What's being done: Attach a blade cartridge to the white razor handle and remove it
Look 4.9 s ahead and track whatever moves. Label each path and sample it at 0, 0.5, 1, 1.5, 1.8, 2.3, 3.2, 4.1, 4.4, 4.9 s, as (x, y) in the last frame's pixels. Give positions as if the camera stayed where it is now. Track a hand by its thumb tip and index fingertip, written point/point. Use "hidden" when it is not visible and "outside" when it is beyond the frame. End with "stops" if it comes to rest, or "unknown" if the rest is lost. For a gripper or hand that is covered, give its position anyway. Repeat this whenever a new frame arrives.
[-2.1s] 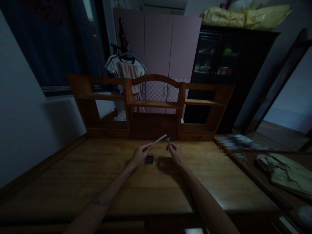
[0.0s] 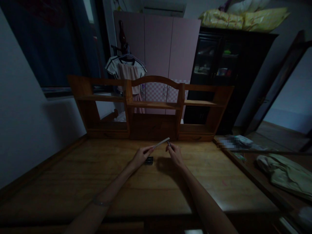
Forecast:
right hand: (170, 147)/(167, 151) (169, 147)/(167, 151) (169, 147)/(167, 150) (168, 146)/(167, 144) (167, 146)/(166, 145) (170, 143)/(170, 145) (173, 141)/(172, 141) (170, 143)/(169, 143) (166, 145)/(165, 144) (167, 145)/(165, 142)

